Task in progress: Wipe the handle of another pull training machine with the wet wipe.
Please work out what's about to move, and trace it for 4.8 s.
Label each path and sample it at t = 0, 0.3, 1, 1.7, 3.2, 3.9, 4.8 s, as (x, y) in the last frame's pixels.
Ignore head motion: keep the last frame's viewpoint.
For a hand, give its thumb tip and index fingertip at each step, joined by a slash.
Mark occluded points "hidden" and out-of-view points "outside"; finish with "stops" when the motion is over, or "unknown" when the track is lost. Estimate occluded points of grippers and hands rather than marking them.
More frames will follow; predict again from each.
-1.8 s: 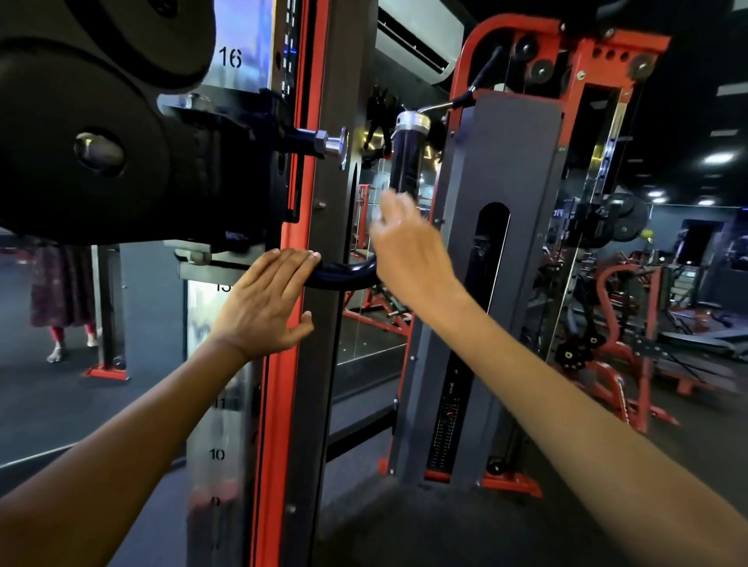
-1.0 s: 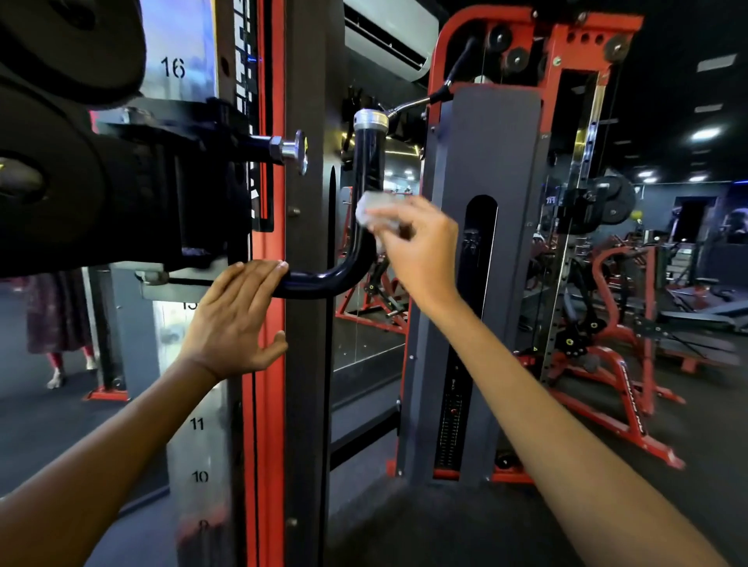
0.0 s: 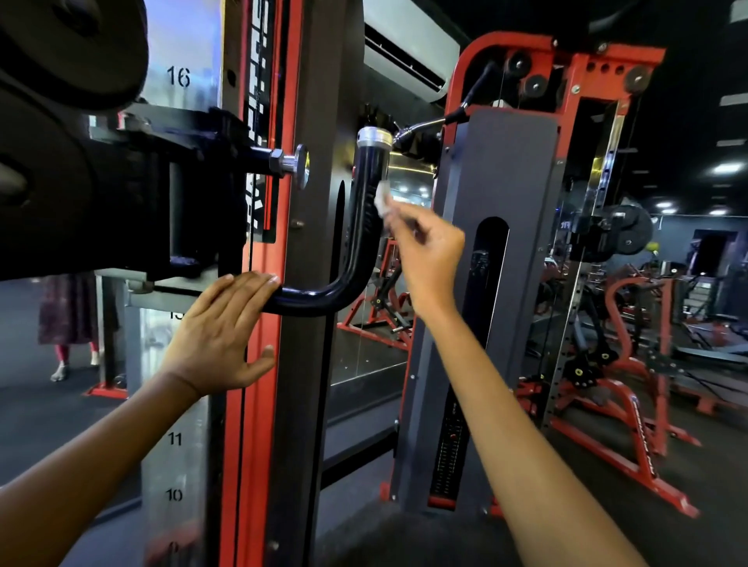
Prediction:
white wet wipe: (382, 198) (386, 188) (351, 290) (356, 279) (376, 246) (317, 324) (387, 197)
left hand: (272, 341)/(267, 276) (270, 341)/(267, 274) (270, 343)/(268, 275) (268, 342)/(268, 277) (273, 332)/(270, 278) (273, 332)/(272, 280) (305, 276)/(297, 295)
right hand: (392, 205)/(394, 188) (385, 214)/(392, 193) (334, 310)/(338, 288) (357, 295)/(359, 275) (377, 270)/(377, 252) (327, 320)/(329, 313) (383, 237)/(383, 219)

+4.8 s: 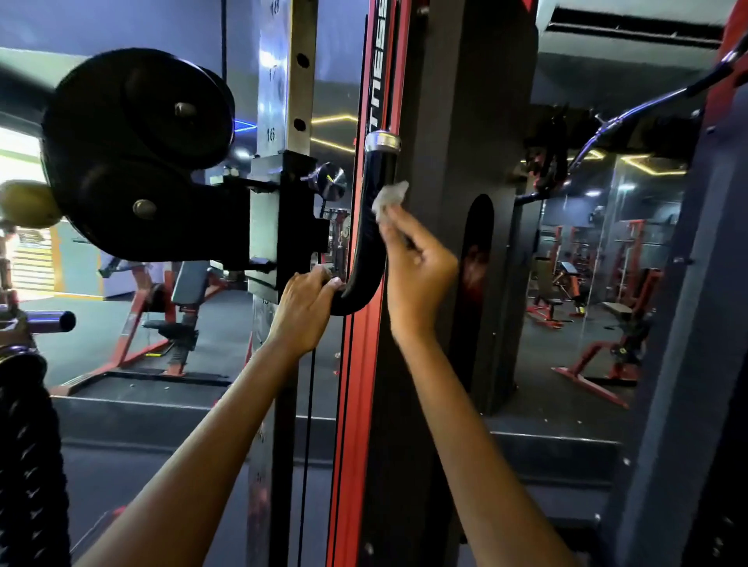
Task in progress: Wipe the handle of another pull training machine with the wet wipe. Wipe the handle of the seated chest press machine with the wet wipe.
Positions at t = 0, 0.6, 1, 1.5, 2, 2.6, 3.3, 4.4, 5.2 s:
white wet wipe: (389, 200) (388, 122) (388, 214) (374, 286) outside outside outside (150, 449) (180, 381)
left hand: (334, 279)/(330, 296) (335, 281)/(328, 296) (332, 281)/(328, 295) (325, 338)/(321, 310) outside outside outside (121, 470)/(124, 462) (157, 389)/(150, 389)
right hand: (381, 241)/(393, 223) (396, 139)/(401, 119) (389, 243)/(396, 220) (370, 300)/(374, 287) outside outside outside (162, 454)/(157, 451) (186, 378)/(181, 382)

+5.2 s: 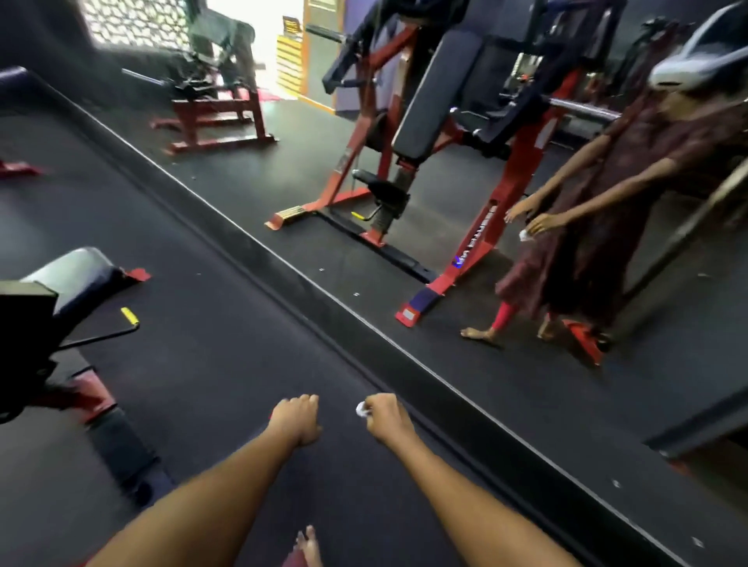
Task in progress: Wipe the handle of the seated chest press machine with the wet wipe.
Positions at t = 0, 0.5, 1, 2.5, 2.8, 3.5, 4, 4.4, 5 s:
white wet wipe: (362, 409) (302, 273) (236, 232) outside outside outside outside outside outside
left hand: (320, 413)/(310, 396) (279, 294)/(265, 287) (222, 254)/(202, 255) (2, 308)/outside outside outside outside outside outside
right hand: (373, 409)/(364, 413) (313, 274)/(303, 278) (244, 229)/(239, 237) outside outside outside outside outside outside

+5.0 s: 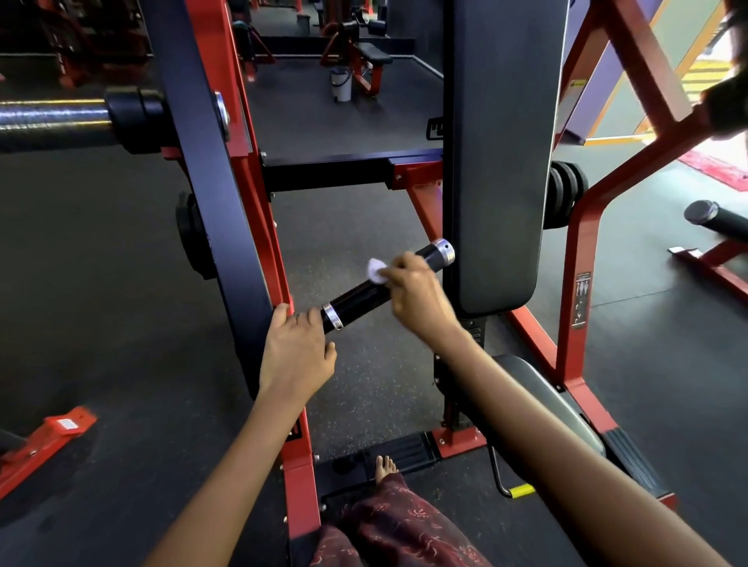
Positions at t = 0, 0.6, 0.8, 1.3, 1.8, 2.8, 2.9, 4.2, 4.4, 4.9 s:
white wet wipe: (378, 270) (448, 250) (397, 281) (395, 302) (344, 332) (351, 290) (332, 300) (432, 237) (444, 242) (443, 248)
right hand: (403, 276)/(391, 266) (446, 269)/(446, 264) (397, 296)/(396, 293) (383, 312)/(389, 308) (345, 335)/(349, 318) (362, 311)/(353, 299) (354, 313)/(340, 304) (453, 248)/(436, 238) (455, 251)/(441, 243) (453, 246)/(437, 244)

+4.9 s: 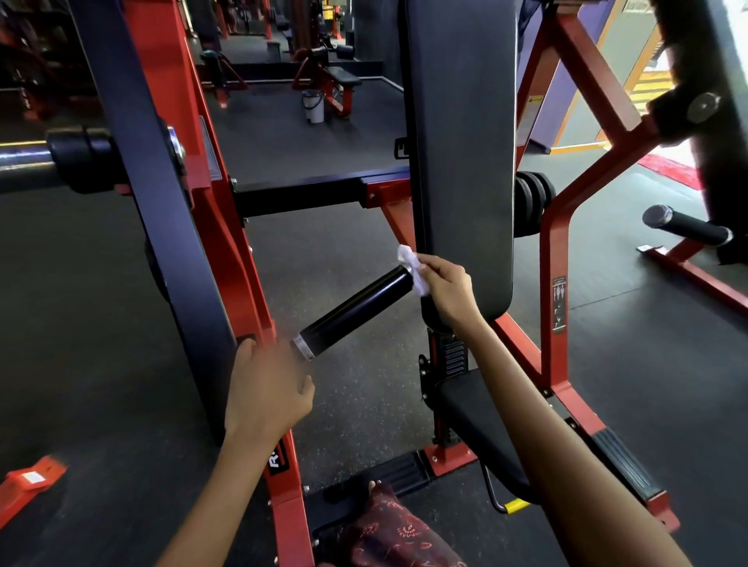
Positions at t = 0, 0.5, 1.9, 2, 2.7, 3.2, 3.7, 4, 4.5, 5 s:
white wet wipe: (411, 268) (425, 275) (332, 351) (368, 327) (416, 286) (394, 258) (309, 316) (325, 309) (379, 289) (601, 337)
left hand: (302, 382)/(275, 362) (303, 379)/(277, 366) (316, 375)/(293, 311) (318, 374)/(298, 311) (307, 388)/(289, 329) (308, 390)/(289, 332) (313, 381)/(284, 328) (322, 384)/(286, 322) (349, 396)/(305, 324) (548, 401)/(528, 331)
right hand: (421, 266)/(405, 264) (426, 291)/(418, 296) (347, 352)/(346, 334) (361, 341)/(362, 315) (415, 300)/(411, 277) (422, 289)/(395, 259) (351, 342)/(320, 317) (371, 338)/(337, 320) (427, 324)/(399, 309) (630, 355)/(596, 329)

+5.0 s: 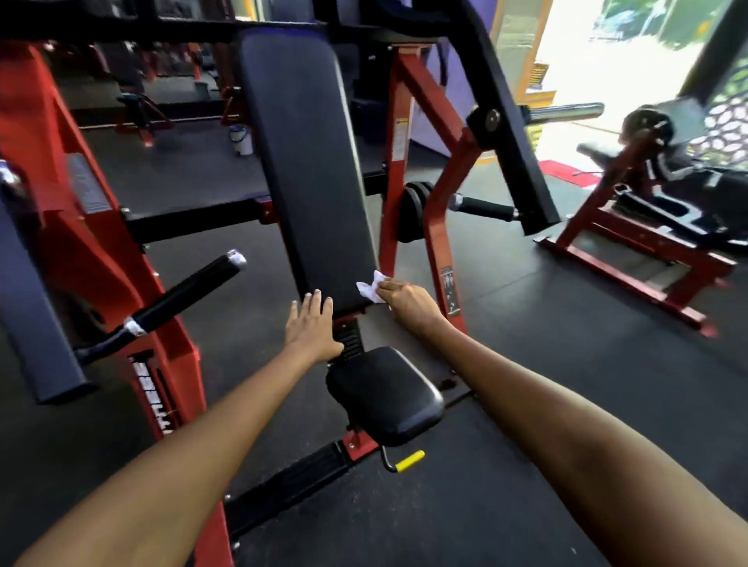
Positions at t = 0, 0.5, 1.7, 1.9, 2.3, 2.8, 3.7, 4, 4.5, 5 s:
white wet wipe: (373, 288) (467, 250) (455, 192) (468, 200) (471, 200) (474, 200) (476, 199) (504, 203) (488, 202) (474, 203)
left hand: (341, 341)/(326, 291) (450, 288)/(443, 246) (468, 218)/(457, 199) (480, 210)/(461, 196) (465, 207)/(457, 200) (462, 194)/(461, 198) (462, 195)/(461, 199) (463, 194)/(464, 196) (458, 198)/(463, 198) (457, 199)/(462, 198)
right hand: (392, 297)/(370, 282) (493, 264)/(473, 252) (469, 201)/(455, 191) (480, 206)/(466, 196) (486, 202)/(475, 205) (489, 205)/(479, 203) (480, 200)/(478, 202) (509, 207)/(507, 209) (495, 206)/(492, 203) (484, 206)/(477, 205)

